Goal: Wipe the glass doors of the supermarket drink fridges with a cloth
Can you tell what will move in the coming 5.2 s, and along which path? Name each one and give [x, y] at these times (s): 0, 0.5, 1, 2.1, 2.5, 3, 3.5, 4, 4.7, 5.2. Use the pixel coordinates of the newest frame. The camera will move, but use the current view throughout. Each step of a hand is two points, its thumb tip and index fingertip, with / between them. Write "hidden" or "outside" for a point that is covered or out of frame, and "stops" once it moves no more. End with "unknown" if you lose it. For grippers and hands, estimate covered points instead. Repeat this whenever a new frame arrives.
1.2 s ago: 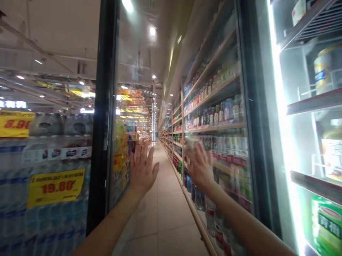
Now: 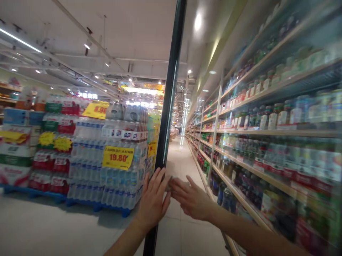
small whitish cloth: [171, 183] [179, 189] [221, 171] [316, 195] [310, 205] [266, 210] [257, 174] [340, 166] [286, 146] [287, 137]
left hand: [166, 189]/[170, 175] [172, 194]/[174, 179] [184, 207]/[187, 191] [206, 205]/[208, 189] [207, 205]/[209, 189] [208, 204]/[210, 189] [214, 190]/[212, 173] [211, 187]/[212, 172] [214, 172]/[213, 155] [211, 162]/[208, 146]
right hand: [180, 193]/[169, 181] [191, 212]/[179, 199] [218, 202]/[213, 186] [277, 209]/[291, 195] [275, 212]/[291, 200] [266, 229]/[273, 213] [265, 192]/[267, 175] [296, 177]/[307, 162] [272, 166]/[270, 151] [264, 160]/[270, 144]

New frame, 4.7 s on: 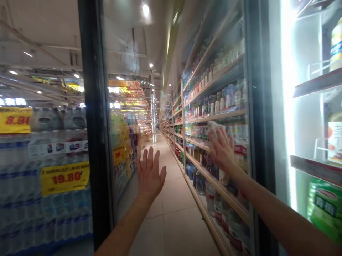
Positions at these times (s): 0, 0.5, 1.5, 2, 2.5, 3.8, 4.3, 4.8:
small whitish cloth: [214, 129] [212, 121] [197, 128] [161, 129] [116, 223] [188, 188] [202, 186] [240, 199]
left hand: [163, 166]/[159, 150] [159, 157]/[153, 143] [156, 160]/[152, 145] [138, 188]/[133, 172] [104, 243]/[101, 222] [159, 211]/[159, 194] [170, 212]/[171, 194] [169, 211]/[171, 195]
right hand: [207, 147]/[205, 135] [201, 143]/[203, 130] [195, 142]/[194, 128] [163, 158]/[158, 145] [135, 233]/[119, 223] [196, 209]/[184, 200] [204, 205]/[196, 191] [231, 208]/[235, 194]

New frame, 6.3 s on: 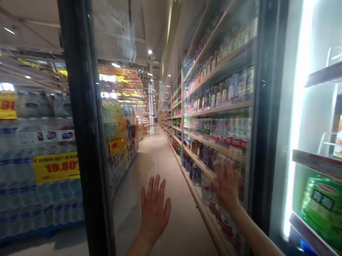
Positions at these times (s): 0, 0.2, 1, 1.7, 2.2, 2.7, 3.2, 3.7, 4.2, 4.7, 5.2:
small whitish cloth: [222, 164] [214, 155] [199, 150] [188, 148] [198, 136] [178, 143] [155, 133] [174, 146] [158, 117] [135, 92] [132, 82]
left hand: [164, 195]/[164, 178] [164, 184]/[162, 168] [163, 184]/[162, 168] [159, 168]/[157, 152] [161, 168]/[160, 153] [194, 160]/[194, 144] [169, 152]/[170, 136] [166, 160]/[173, 145] [167, 137]/[170, 121] [162, 113]/[158, 97] [162, 106]/[157, 88]
right hand: [211, 177]/[213, 164] [211, 172]/[216, 158] [205, 161]/[202, 148] [199, 158]/[195, 144] [191, 156]/[187, 143] [208, 159]/[211, 145] [211, 151]/[222, 138] [211, 151]/[220, 138] [213, 152]/[219, 138] [211, 142]/[217, 127] [201, 131]/[208, 116]

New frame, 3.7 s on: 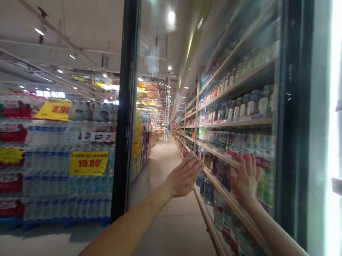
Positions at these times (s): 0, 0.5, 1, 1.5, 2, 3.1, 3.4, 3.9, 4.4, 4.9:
small whitish cloth: [193, 157] [179, 129] [163, 108] [161, 100] [177, 102] [177, 91] [184, 95] [132, 102] [175, 115] [175, 124]
left hand: [184, 170]/[192, 156] [187, 148]/[190, 134] [183, 126]/[181, 111] [184, 119]/[181, 104] [184, 116]/[183, 102] [198, 112]/[195, 98] [200, 115]/[201, 102] [162, 113]/[155, 100] [180, 130]/[179, 115] [179, 139]/[182, 125]
right hand: [230, 167]/[240, 154] [232, 168]/[239, 154] [230, 157]/[236, 143] [219, 145]/[227, 131] [220, 146]/[227, 131] [229, 138]/[237, 124] stops

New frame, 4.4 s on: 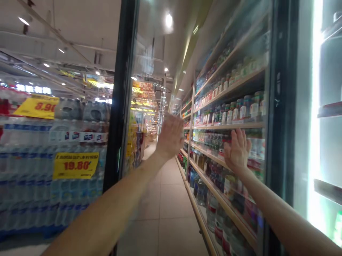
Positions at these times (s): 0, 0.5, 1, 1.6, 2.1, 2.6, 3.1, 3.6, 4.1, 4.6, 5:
small whitish cloth: [172, 118] [172, 126] [127, 116] [161, 125] [181, 117] [176, 124] [175, 119] [192, 130] [127, 119] [159, 152] [153, 135]
left hand: [177, 133]/[176, 118] [176, 142]/[178, 128] [157, 138]/[157, 122] [170, 143]/[174, 129] [185, 137]/[191, 126] [178, 143]/[186, 132] [184, 140]/[187, 126] [192, 145]/[199, 134] [156, 142]/[158, 127] [154, 160]/[162, 147] [159, 155]/[166, 142]

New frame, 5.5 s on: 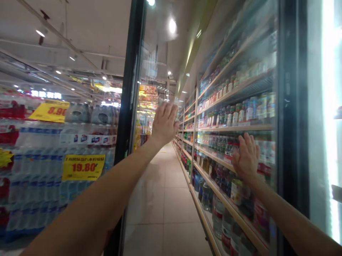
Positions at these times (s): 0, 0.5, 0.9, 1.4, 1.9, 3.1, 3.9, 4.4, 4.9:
small whitish cloth: [168, 107] [209, 152] [208, 143] [193, 126] [261, 111] [276, 118] [263, 127] [252, 137] [206, 152]
left hand: [185, 133]/[190, 119] [201, 155]/[211, 148] [202, 151]/[212, 143] [190, 132]/[192, 115] [178, 135]/[174, 119] [179, 136]/[174, 118] [193, 154]/[193, 136] [194, 156]/[196, 139] [194, 157]/[196, 140]
right hand: [234, 151]/[239, 137] [234, 151]/[239, 137] [234, 151]/[239, 137] [195, 136]/[199, 119] [234, 124]/[244, 113] [252, 129]/[261, 116] [236, 142]/[245, 128] [237, 153]/[245, 140] [218, 164]/[217, 149]

